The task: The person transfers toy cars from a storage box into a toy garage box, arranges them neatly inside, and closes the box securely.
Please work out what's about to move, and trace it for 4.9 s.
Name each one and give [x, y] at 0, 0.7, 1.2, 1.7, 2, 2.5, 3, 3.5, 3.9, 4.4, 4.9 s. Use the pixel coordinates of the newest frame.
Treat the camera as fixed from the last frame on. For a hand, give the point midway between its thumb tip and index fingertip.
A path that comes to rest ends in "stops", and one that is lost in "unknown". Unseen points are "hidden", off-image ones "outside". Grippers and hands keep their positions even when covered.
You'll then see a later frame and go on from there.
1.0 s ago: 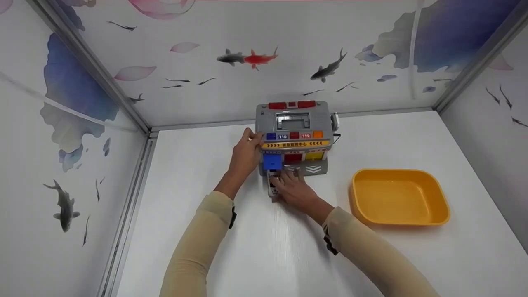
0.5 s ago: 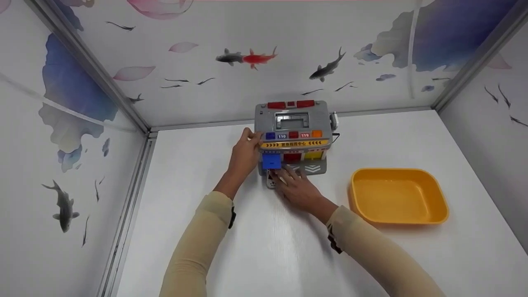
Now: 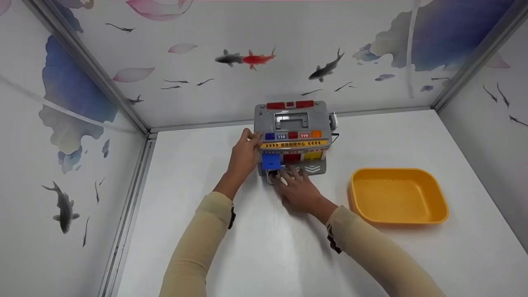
right hand: [279, 188] [275, 191] [277, 192] [278, 188] [278, 184] [279, 180] [283, 182] [288, 170] [278, 159] stops

